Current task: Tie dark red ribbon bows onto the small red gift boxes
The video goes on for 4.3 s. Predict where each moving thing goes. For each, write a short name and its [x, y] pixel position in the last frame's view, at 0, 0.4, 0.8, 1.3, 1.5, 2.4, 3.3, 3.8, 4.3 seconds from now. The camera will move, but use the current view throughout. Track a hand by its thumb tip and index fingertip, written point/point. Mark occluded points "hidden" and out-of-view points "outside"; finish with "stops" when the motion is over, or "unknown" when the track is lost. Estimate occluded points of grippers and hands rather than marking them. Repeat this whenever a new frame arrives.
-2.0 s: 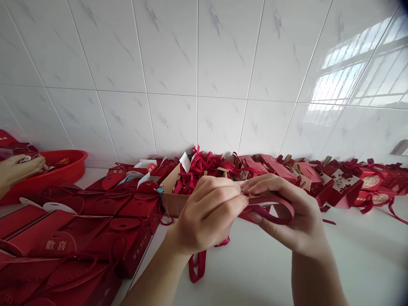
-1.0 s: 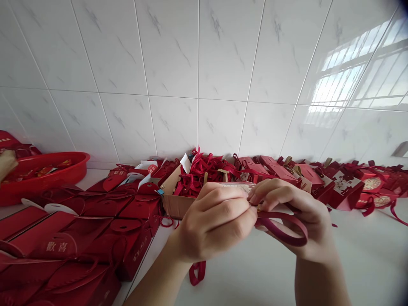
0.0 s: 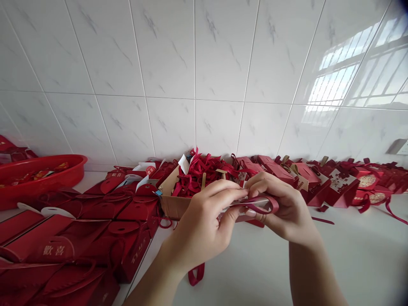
red gift box with white wedding picture: [245, 209] [242, 211] [237, 216] [234, 214] [232, 214] [230, 226] [304, 218] [292, 208] [292, 208]
left hand: [239, 207]/[256, 195] [237, 204]/[242, 203] [231, 194]/[233, 197] [228, 193]/[231, 197] [229, 190]/[230, 188] [247, 202]/[229, 189] [205, 171]/[195, 162] [188, 160]/[189, 164] [209, 189]/[207, 198]
right hand: [247, 210]/[253, 205] [246, 207]/[252, 204] [236, 207]/[237, 196] [229, 202]/[236, 197] [230, 199]/[236, 192] [245, 183]/[248, 195] [304, 188]/[303, 189] [310, 177]/[310, 174] [282, 168]/[279, 165]

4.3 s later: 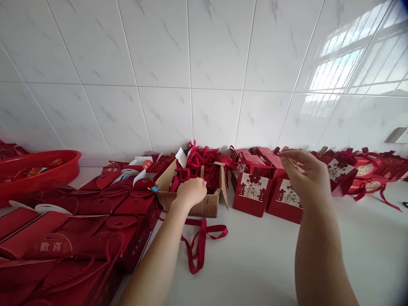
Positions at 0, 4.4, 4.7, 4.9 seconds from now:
small red gift box with rope handle: hidden [199, 271] [207, 254] [206, 253]
dark red satin ribbon: [194, 248] hidden [317, 237] [275, 228]
left hand: [207, 182]/[205, 190] [198, 303]/[167, 255] [201, 281]/[182, 234] [193, 258]/[188, 215]

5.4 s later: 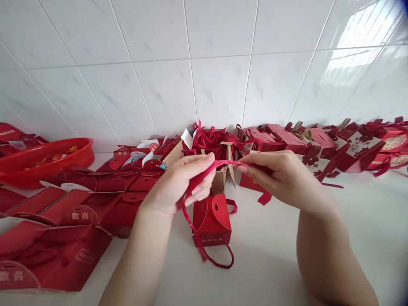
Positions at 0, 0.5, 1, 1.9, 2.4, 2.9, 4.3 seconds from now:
dark red satin ribbon: [220, 163] [184, 160] [188, 155] [235, 217] [230, 214] [238, 215] [244, 211]
left hand: [218, 156]/[201, 184] [143, 148]/[120, 184] [122, 142]/[109, 174] [229, 204]/[217, 206] [228, 195]/[218, 200] [227, 191]/[211, 194] [214, 215]/[212, 208]
right hand: [241, 168]/[240, 176] [255, 158]/[252, 157] [275, 157]/[278, 158] [223, 208]/[231, 211] [218, 192]/[213, 198] [221, 204]/[227, 206] [232, 200]/[254, 193]

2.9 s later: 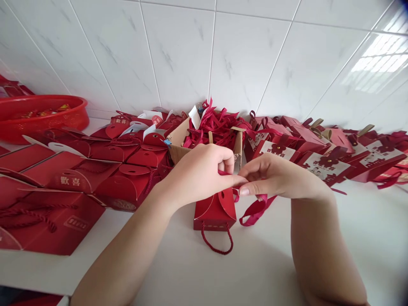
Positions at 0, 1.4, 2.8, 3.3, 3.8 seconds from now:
dark red satin ribbon: [256, 208] [257, 204] [257, 203] [254, 203] [252, 216]
left hand: [244, 180]/[225, 180] [221, 203]/[217, 195] [224, 191]/[216, 196] [219, 177]/[210, 184] [230, 162]/[219, 173]
right hand: [238, 193]/[242, 196] [244, 190]/[272, 186] [243, 188]/[269, 188] [240, 186]/[258, 193] [231, 172]/[222, 178]

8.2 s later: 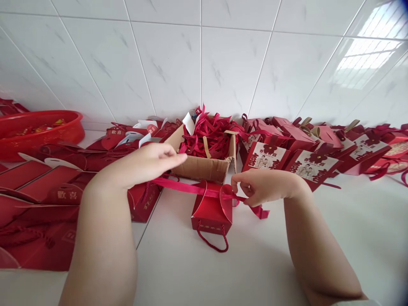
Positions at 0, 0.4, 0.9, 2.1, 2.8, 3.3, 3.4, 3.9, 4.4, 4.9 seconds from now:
dark red satin ribbon: [201, 190] [205, 190] [205, 190] [212, 193] [214, 193] [209, 189] [208, 188] [210, 180] [209, 182] [207, 186]
left hand: [182, 161]/[166, 168] [184, 183]/[159, 180] [187, 167]/[169, 176] [155, 139]/[155, 138] [169, 159]/[176, 137] [180, 116]/[180, 126] [187, 113]/[186, 121] [204, 107]/[201, 114] [201, 98]/[205, 107] [207, 96]/[189, 93]
right hand: [252, 203]/[242, 196] [251, 200]/[252, 197] [249, 197]/[257, 194] [283, 145]/[275, 142] [278, 137]/[273, 144] [273, 129]/[277, 119] [270, 126]/[285, 102] [269, 115]/[278, 97] [269, 119]/[282, 96] [267, 120]/[279, 96]

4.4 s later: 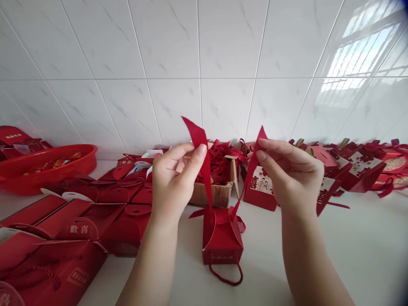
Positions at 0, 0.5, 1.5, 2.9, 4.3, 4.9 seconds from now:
left hand: [205, 147]/[207, 150] [209, 146]/[195, 142] [200, 146]/[199, 149] [208, 147]/[207, 149] [204, 146]/[201, 146] [221, 155]/[221, 152]
right hand: [258, 156]/[263, 142] [257, 157]/[261, 142] [263, 154]/[272, 141] [261, 159]/[265, 138] [262, 160]/[270, 136] [245, 163]/[253, 132]

